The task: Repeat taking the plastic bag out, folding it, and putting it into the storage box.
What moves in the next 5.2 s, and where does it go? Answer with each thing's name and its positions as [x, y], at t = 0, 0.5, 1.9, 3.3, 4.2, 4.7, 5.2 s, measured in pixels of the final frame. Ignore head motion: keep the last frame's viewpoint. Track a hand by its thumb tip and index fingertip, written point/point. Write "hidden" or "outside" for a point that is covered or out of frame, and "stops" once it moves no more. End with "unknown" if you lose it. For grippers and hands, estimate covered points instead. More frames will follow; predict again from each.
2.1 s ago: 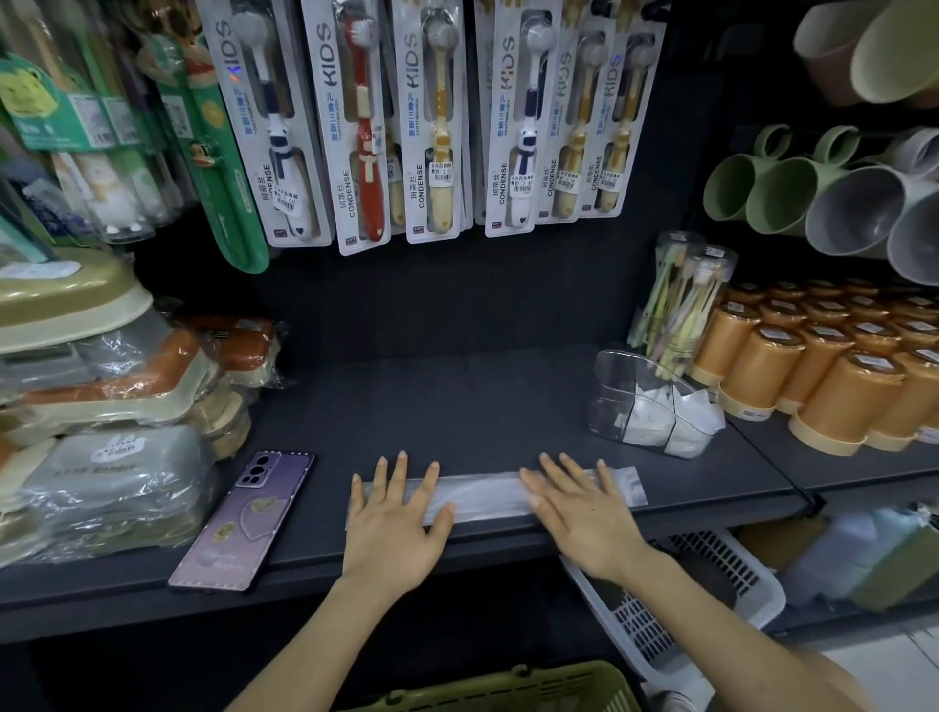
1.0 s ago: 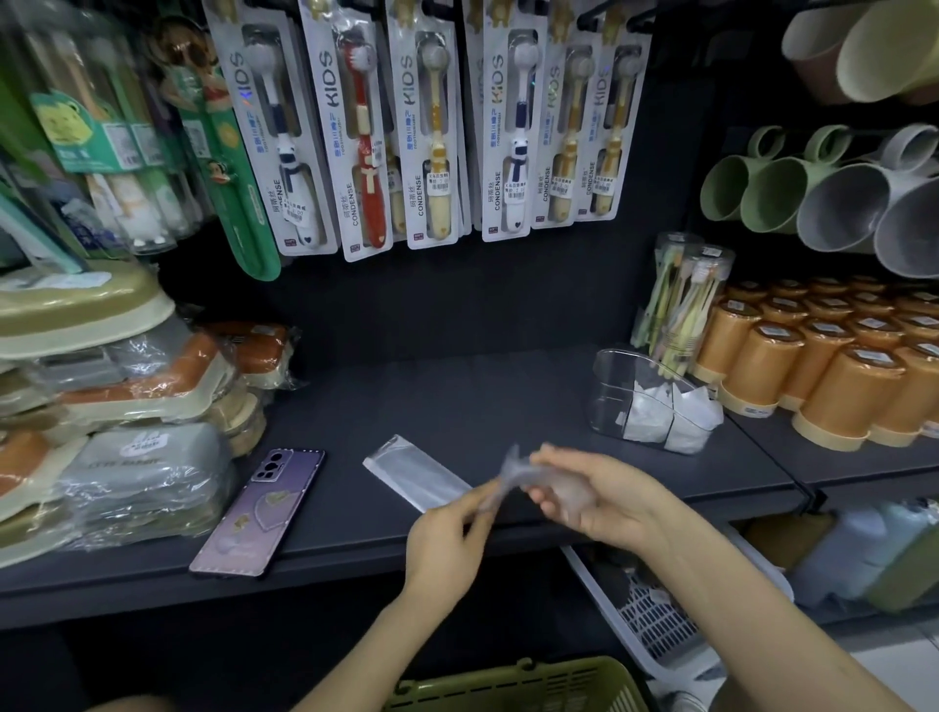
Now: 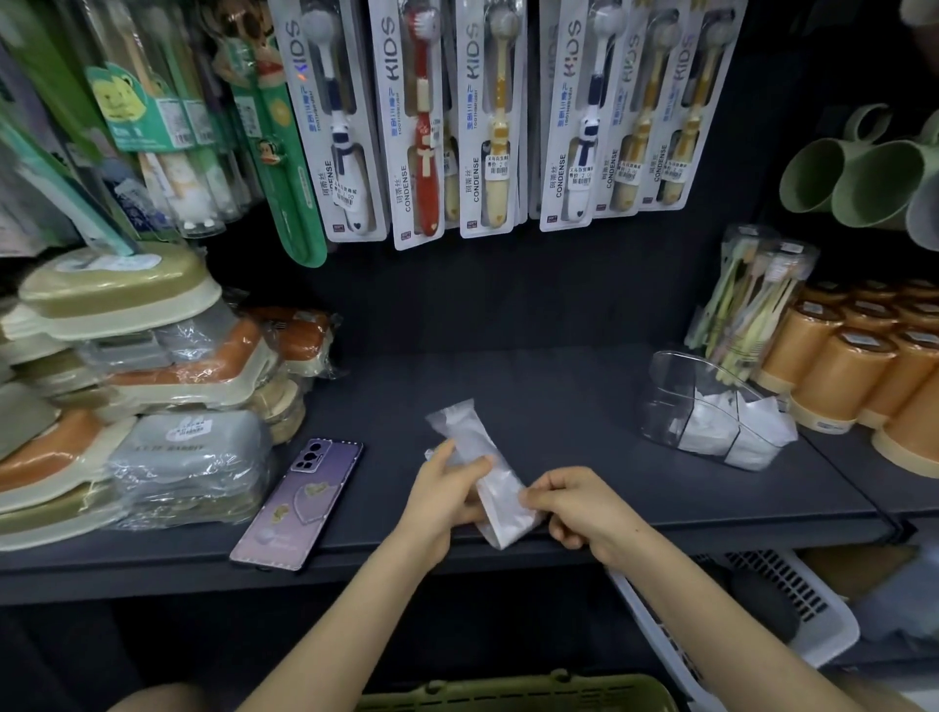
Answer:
translucent plastic bag: [484, 473] [509, 498] [533, 500] [548, 482] [551, 493] [647, 438] [766, 368]
left hand: [491, 459]/[482, 442] [451, 440]/[434, 415] [523, 481]/[524, 443] [538, 480]/[542, 470] [550, 500]/[554, 466] [638, 456]/[631, 445] [683, 376]/[648, 356]
right hand: [519, 493]/[528, 506] [550, 507]/[554, 512] [556, 508]/[544, 457] [563, 465]/[554, 465] [576, 467]/[562, 442] [675, 428]/[671, 418] [783, 376]/[784, 382]

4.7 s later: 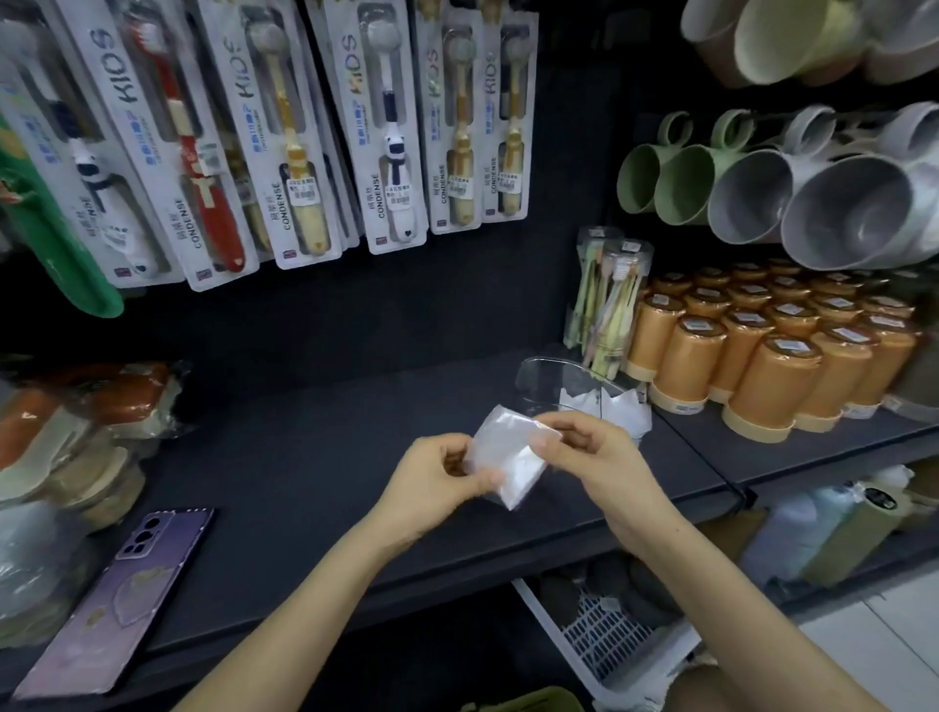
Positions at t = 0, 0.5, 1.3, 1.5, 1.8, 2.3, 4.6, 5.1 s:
translucent plastic bag: [508, 455] [618, 365] [578, 417] [578, 424] [580, 428] [581, 437] hidden hidden
left hand: [501, 475]/[496, 463] [547, 383]/[520, 365] [552, 444]/[529, 375] [554, 447]/[533, 381] [552, 452]/[530, 385] [546, 452]/[532, 382] [322, 601]/[309, 557] [301, 612]/[306, 568]
right hand: [530, 442]/[526, 432] [633, 372]/[634, 378] [599, 419]/[587, 402] [587, 412]/[580, 424] [567, 438]/[581, 431] [573, 409]/[573, 416] outside unknown

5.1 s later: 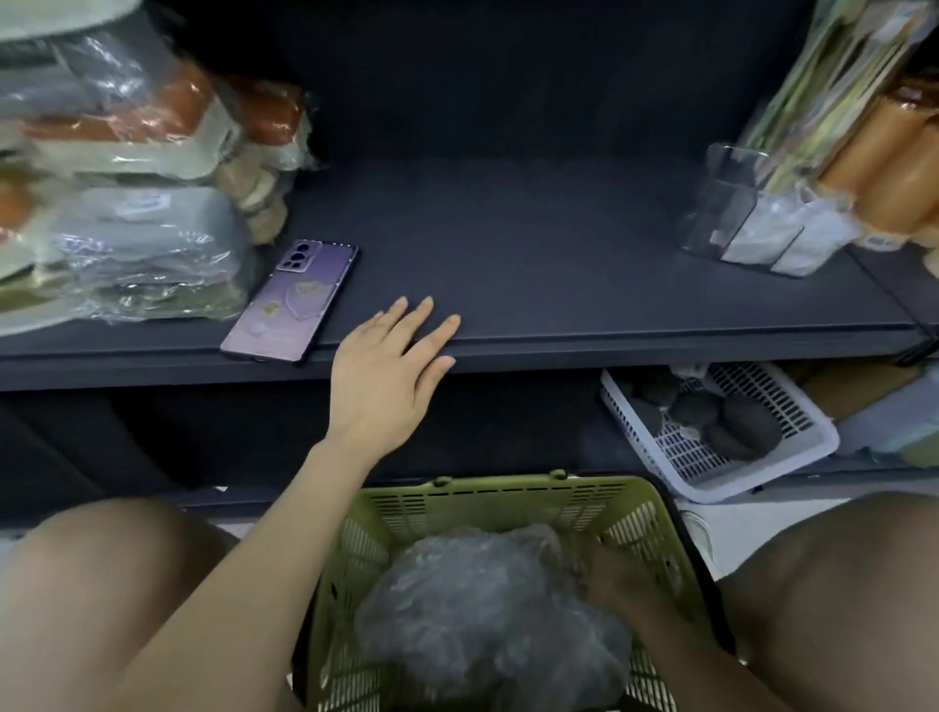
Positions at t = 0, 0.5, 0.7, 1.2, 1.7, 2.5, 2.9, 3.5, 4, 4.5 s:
translucent plastic bag: [569, 639] [560, 651] [546, 627] [592, 454] [527, 273] [419, 264] [387, 267] [383, 281] [466, 251] [459, 231]
left hand: [443, 348]/[445, 316] [446, 347]/[447, 317] [444, 350]/[445, 319] [560, 405]/[541, 335] [432, 139]/[443, 179] [363, 106]/[378, 160] [297, 110]/[320, 169] [298, 131]/[293, 194] [497, 152]/[475, 131] [426, 115]/[422, 149]

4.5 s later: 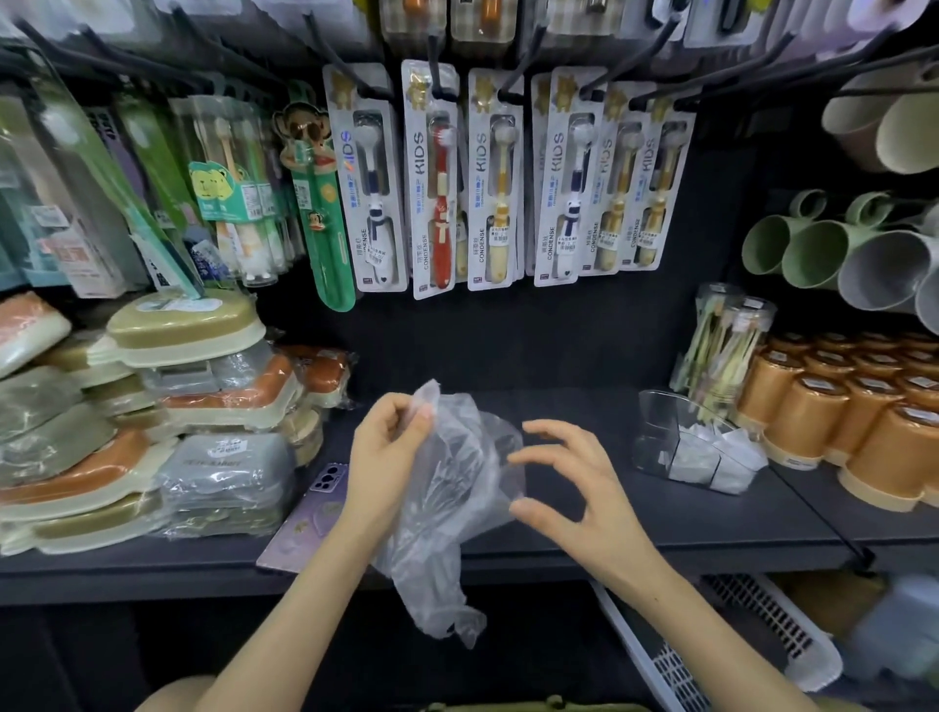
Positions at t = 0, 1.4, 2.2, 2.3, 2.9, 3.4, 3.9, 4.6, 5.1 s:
translucent plastic bag: [443, 502] [441, 504] [476, 470] [471, 459] [468, 459] [484, 461] [499, 485] [480, 496] [478, 493]
left hand: [430, 408]/[426, 426] [392, 438]/[393, 442] [411, 397]/[420, 420] [402, 384]/[434, 408] [437, 501]/[440, 495] [384, 491]/[385, 483] [394, 504]/[393, 493] [398, 512]/[400, 505] [409, 504]/[389, 493]
right hand: [507, 502]/[501, 462] [599, 456]/[610, 488] [509, 511]/[518, 506] [510, 503]/[511, 512] [516, 476]/[514, 485] [604, 473]/[599, 457] [619, 536]/[606, 501] [433, 437]/[427, 425] [434, 443]/[425, 420]

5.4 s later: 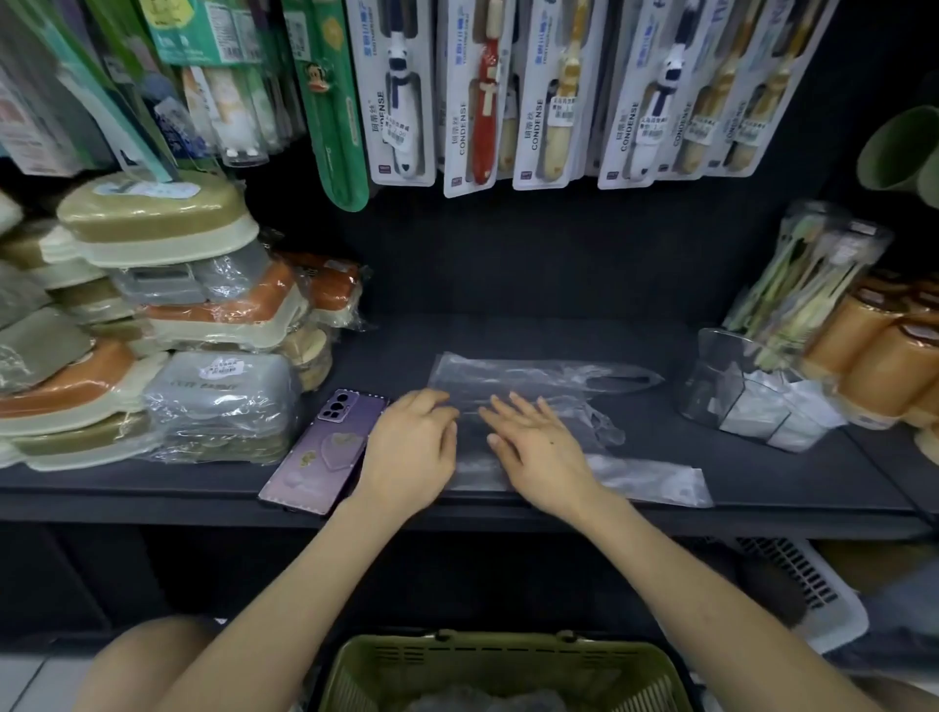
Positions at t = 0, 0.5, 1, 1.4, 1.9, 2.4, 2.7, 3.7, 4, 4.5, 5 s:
translucent plastic bag: [506, 423] [529, 429] [524, 434] [509, 443] [524, 458] [528, 449] [531, 458] [497, 442] [504, 442] [505, 431] [515, 455]
left hand: [450, 424]/[450, 426] [476, 437]/[458, 405] [473, 410]/[460, 403] [428, 353]/[428, 344] [453, 345]/[448, 358] [455, 334]/[447, 345] [465, 348]/[463, 350] [482, 376]/[462, 352] [467, 370]/[458, 346] [476, 455]/[463, 403] [449, 453]/[461, 450]
right hand: [487, 427]/[479, 404] [662, 460]/[661, 427] [595, 390]/[596, 413] [561, 353]/[565, 349] [581, 369]/[586, 374] [596, 373]/[598, 367] [593, 374]/[595, 377] [503, 376]/[503, 356] [595, 371]/[599, 354] [567, 451]/[552, 412] [541, 524]/[545, 529]

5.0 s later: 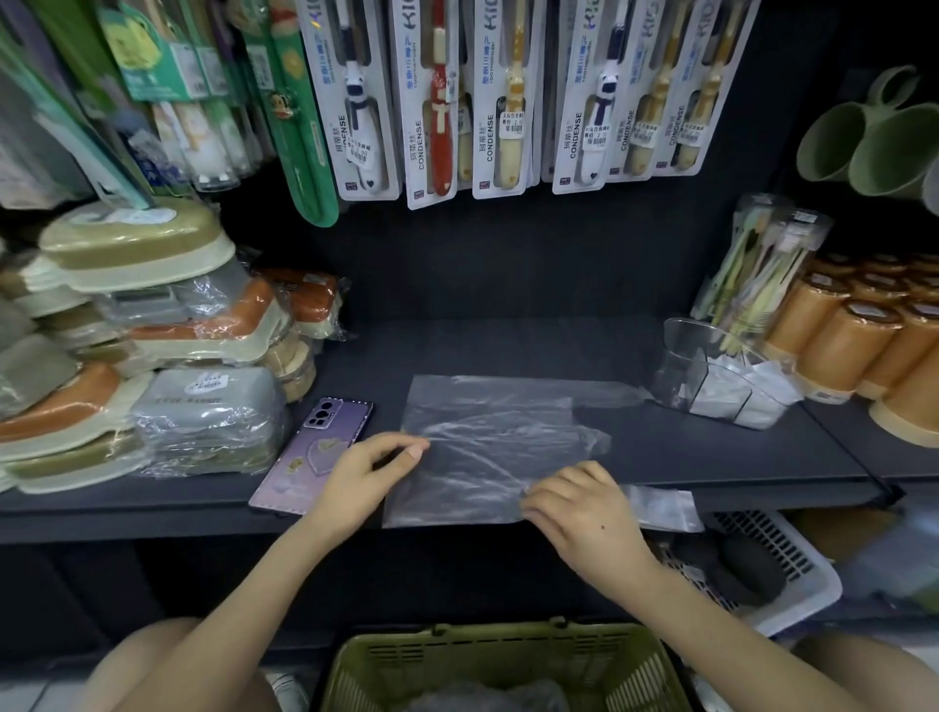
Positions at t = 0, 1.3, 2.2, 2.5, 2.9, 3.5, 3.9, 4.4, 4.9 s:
translucent plastic bag: [491, 448] [504, 451] [513, 453] [509, 452] [517, 453] [518, 453] [514, 451] [519, 453] [509, 452]
left hand: [428, 450]/[440, 447] [411, 419]/[395, 407] [481, 449]/[453, 400] [480, 445]/[448, 403] [476, 450]/[448, 400] [476, 450]/[450, 402] [476, 445]/[449, 403] [472, 493]/[461, 475] [442, 426]/[425, 454]
right hand: [520, 512]/[525, 517] [517, 416]/[515, 423] [515, 413]/[511, 422] [522, 391]/[515, 399] [569, 446]/[564, 409] [569, 451]/[565, 414] [545, 479]/[552, 484] [561, 458]/[561, 473] [534, 442]/[545, 455]

